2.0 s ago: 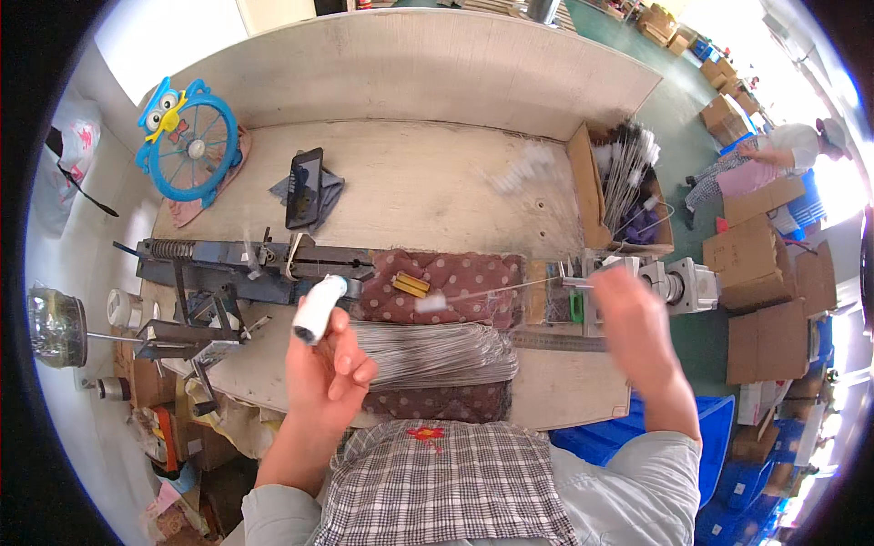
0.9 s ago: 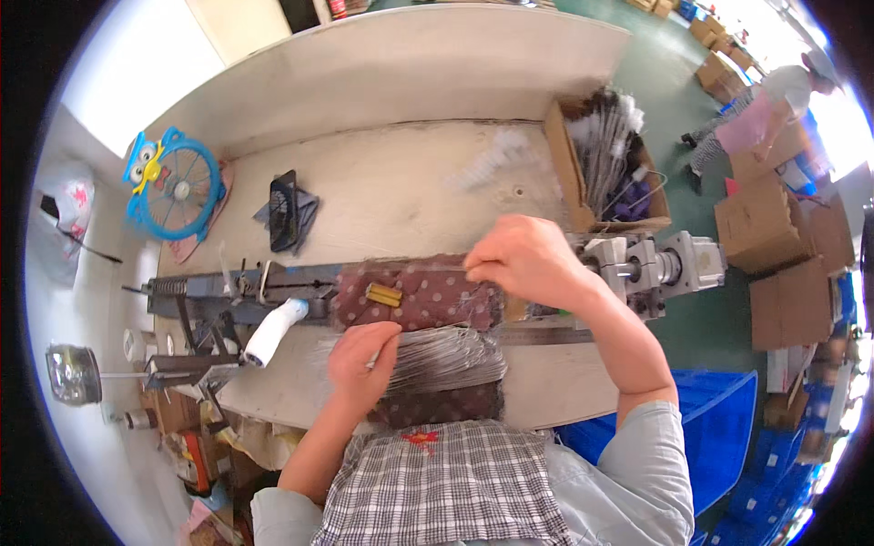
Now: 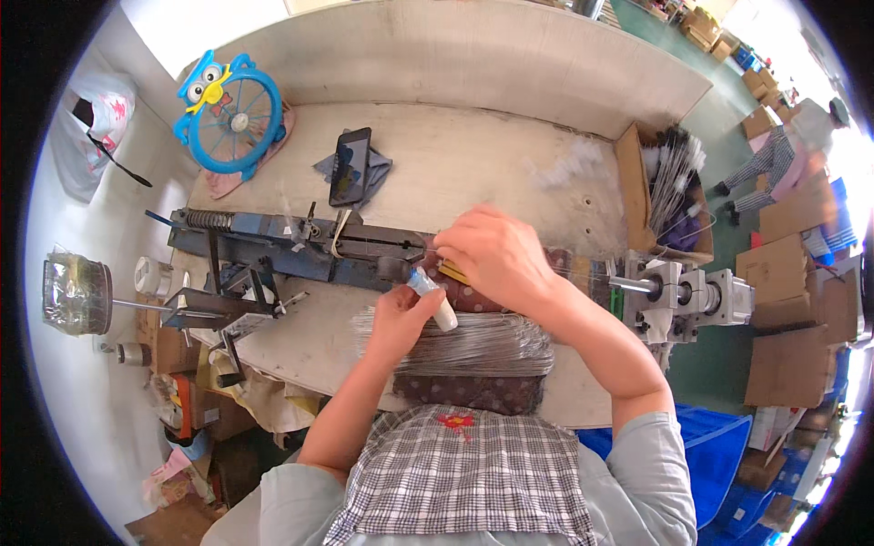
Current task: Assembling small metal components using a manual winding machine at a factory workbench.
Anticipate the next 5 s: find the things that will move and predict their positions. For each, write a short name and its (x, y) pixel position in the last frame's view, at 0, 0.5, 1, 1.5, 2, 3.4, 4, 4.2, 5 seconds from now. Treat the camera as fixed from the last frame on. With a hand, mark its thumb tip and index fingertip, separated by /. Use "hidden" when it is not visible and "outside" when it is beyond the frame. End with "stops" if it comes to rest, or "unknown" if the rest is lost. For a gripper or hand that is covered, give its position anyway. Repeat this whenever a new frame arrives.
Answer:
small brass bristle clip: (453, 273) (442, 280) (455, 294) (494, 244) (507, 264) (453, 251) hidden hidden (455, 248)
wire brush stem: (563, 274) (574, 275) (574, 275) (574, 275) (574, 275) (574, 275) (574, 275) (574, 275) (508, 261)
white bristle tuft: hidden hidden (277, 308) (353, 286) (484, 251) (438, 256) (439, 259) (446, 262) (448, 260)
left hand: (439, 292)/(438, 294) (422, 305)/(408, 295) (280, 310)/(292, 312) (402, 298)/(408, 298) (476, 264)/(483, 264) (440, 259)/(450, 252) (436, 259)/(448, 252) (434, 260)/(447, 253) (417, 258)/(448, 248)
right hand: (451, 254)/(452, 250) (460, 289)/(454, 274) (472, 300)/(467, 285) (514, 256)/(512, 241) (524, 267)/(518, 252) (472, 267)/(463, 252) (475, 269)/(471, 251) (464, 271)/(460, 245) (493, 269)/(493, 253)

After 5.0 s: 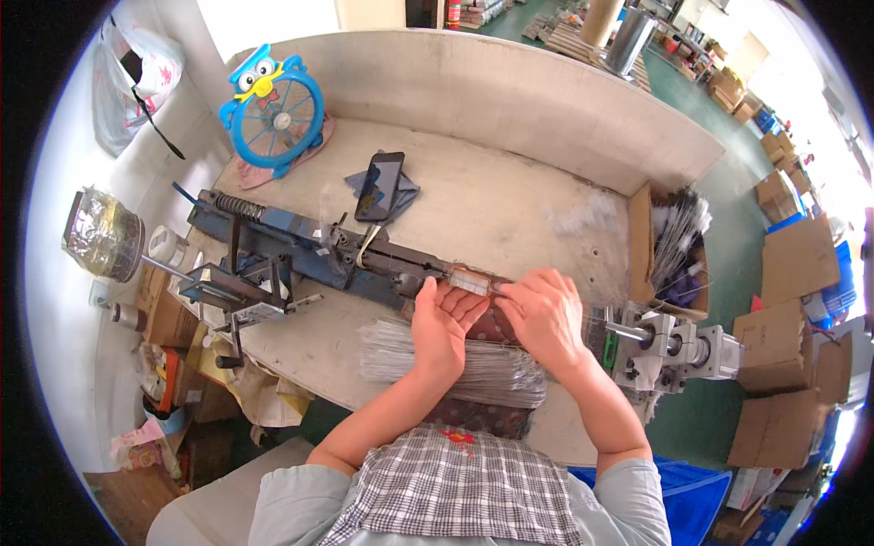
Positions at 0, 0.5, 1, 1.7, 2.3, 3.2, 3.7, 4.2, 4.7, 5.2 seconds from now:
white-wrapped clamp lever: (433, 316) (433, 316) (433, 316) (445, 324) (358, 285) (358, 285) (358, 289) (446, 321) (432, 318) (432, 318)
small brass bristle clip: (471, 277) (468, 293) (466, 294) (466, 294) (466, 294) (466, 294) (466, 294) (466, 294) (472, 308) (471, 318)
wire brush stem: (519, 295) (547, 305) (537, 301) (537, 301) (537, 301) (490, 360) hidden hidden hidden hidden
wire brush stem: hidden hidden hidden (502, 338) (659, 230) (559, 299) (539, 300) (515, 289) (578, 313) (578, 313)
left hand: (435, 280)/(464, 276) (428, 287)/(463, 284) (229, 338)/(241, 337) (430, 315)/(434, 313) (496, 333)/(510, 350) (522, 355)/(521, 345) (367, 280)/(402, 308) (454, 312)/(454, 316) (389, 309)/(379, 304) (301, 305)/(308, 310)
right hand: (504, 301)/(506, 286) (507, 318)/(509, 305) (501, 347)/(506, 345) (559, 358)/(550, 347) (663, 294)/(661, 284) (543, 307)/(544, 302) (453, 280)/(454, 279) (488, 298)/(485, 289) (481, 319)/(480, 312) (493, 322)/(481, 306)

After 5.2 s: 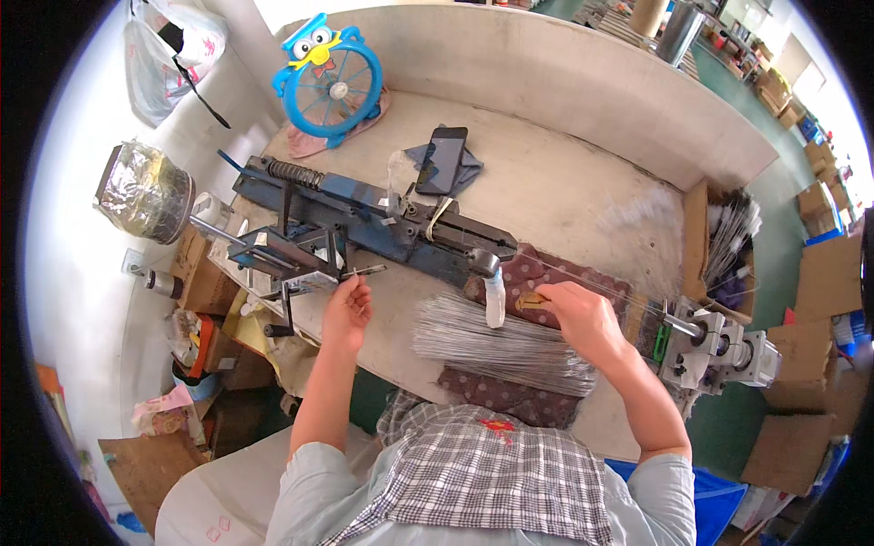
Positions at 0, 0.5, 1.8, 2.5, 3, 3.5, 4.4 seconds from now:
small brass bristle clip: (534, 300) (588, 277) (539, 270) hidden hidden hidden (522, 279)
white bristle tuft: (355, 273) (578, 279) (531, 261) (529, 259) (537, 263) (541, 263) (552, 267)
left hand: (353, 277)/(360, 282) (566, 286)/(574, 285) (505, 259)/(529, 259) (521, 266)/(527, 261) (526, 270)/(533, 261) (525, 266)/(535, 259) (421, 295)/(432, 283)
right hand: (554, 306)/(544, 288) (601, 288)/(600, 273) (537, 274)/(545, 254) (544, 282)/(542, 263) (549, 284)/(554, 263) (554, 283)/(558, 264) (573, 341)/(574, 339)

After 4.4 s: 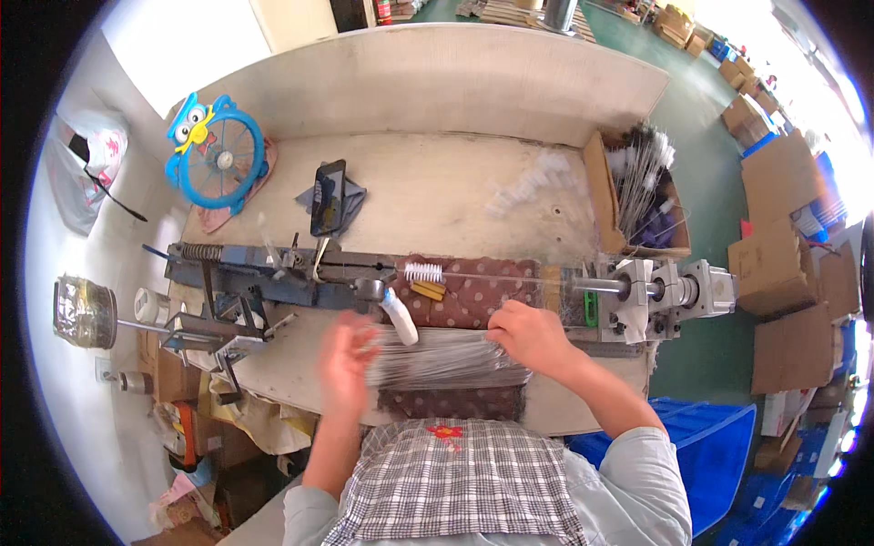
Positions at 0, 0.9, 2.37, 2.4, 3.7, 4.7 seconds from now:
white-wrapped clamp lever: (399, 315) (413, 313) (334, 303) (334, 303) (403, 314) (392, 317)
small brass bristle clip: (427, 289) (427, 289) (427, 289) (427, 289) (434, 299) (453, 288)
wire brush stem: (492, 277) (492, 277) (370, 354) (364, 354) hidden hidden
wire brush stem: hidden (476, 326) (484, 260) (464, 262) (460, 278) (460, 278)
left hand: (334, 332)/(346, 316) (424, 305)/(428, 307) (398, 335)/(399, 329) (393, 333)/(395, 327) (386, 315)/(374, 310) (283, 349)/(295, 346)
right hand: (494, 333)/(496, 330) (527, 333)/(515, 318) (507, 264)/(505, 258) (488, 268)/(487, 261) (442, 294)/(437, 282) (459, 296)/(465, 288)

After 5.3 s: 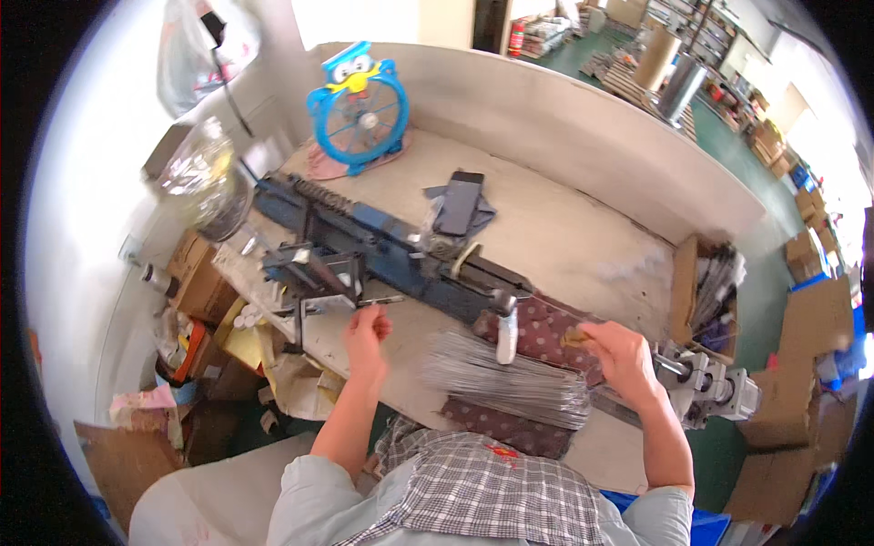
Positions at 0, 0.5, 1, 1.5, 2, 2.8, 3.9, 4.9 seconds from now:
small brass bristle clip: (575, 337) (599, 329) (543, 301) (545, 310) hidden hidden (540, 303) (531, 322)
wire brush stem: (587, 319) (587, 319) (587, 319) (587, 319) (587, 319) (587, 319) (572, 316) (601, 331)
white bristle tuft: hidden (592, 320) (550, 300) (549, 299) (553, 300) (550, 303) (549, 304) (570, 310)
black hand crank: (291, 349) (291, 349) (291, 349) (291, 349) (291, 349) (291, 349) (291, 349) (281, 328)
left hand: (374, 308)/(381, 314) (572, 329)/(577, 333) (535, 308)/(543, 317) (511, 298)/(537, 301) (528, 309)/(534, 307) (531, 309)/(538, 305) (528, 309)/(543, 304) (265, 324)/(282, 324)
right hand: (587, 343)/(584, 329) (609, 335)/(605, 323) (557, 304)/(557, 300) (541, 317)/(549, 295) (549, 323)/(553, 308) (556, 321)/(561, 304) (566, 325)/(573, 310) (561, 376)/(567, 375)

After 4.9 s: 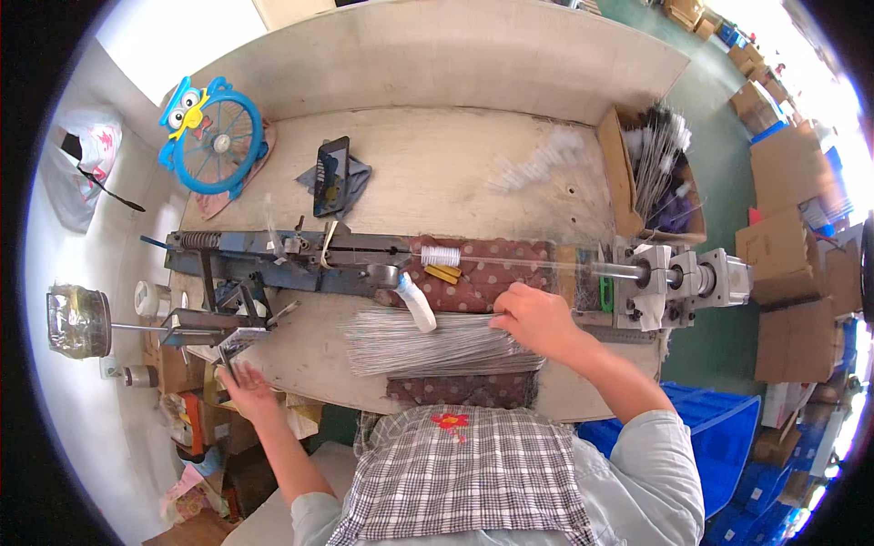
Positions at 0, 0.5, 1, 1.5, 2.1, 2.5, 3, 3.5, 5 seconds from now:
white-wrapped clamp lever: (417, 303) (417, 303) (358, 291) (395, 302) (395, 302) (395, 302) (395, 302) (404, 300) (411, 299)
small brass bristle clip: (442, 273) (442, 273) (442, 273) (442, 273) (442, 273) (442, 273) (442, 273) (442, 273) (466, 297)
wire brush stem: (505, 262) (505, 262) (505, 262) (484, 296) (522, 268) (450, 271) hidden hidden hidden
wire brush stem: hidden hidden hidden (573, 192) (568, 246) (489, 259) (450, 256) (526, 264) (499, 252)
white bristle tuft: (440, 255) (440, 255) (440, 255) (465, 301) hidden hidden hidden hidden hidden
black hand crank: (227, 371) (228, 392) stops
left hand: (222, 371)/(237, 363) (313, 339)/(322, 329) (344, 275)/(375, 290) (568, 269)/(569, 255) (551, 239)/(556, 237) (537, 252)/(542, 268) (421, 285)/(446, 295) (376, 281)/(409, 316) (287, 323)/(294, 324)
right hand: (499, 318)/(507, 315) (533, 313)/(530, 308) (572, 323)/(565, 315) (612, 230)/(607, 223) (581, 249)/(576, 243) (583, 273)/(576, 263) (444, 263)/(441, 257) (422, 259)/(423, 255) (488, 295)/(476, 282)

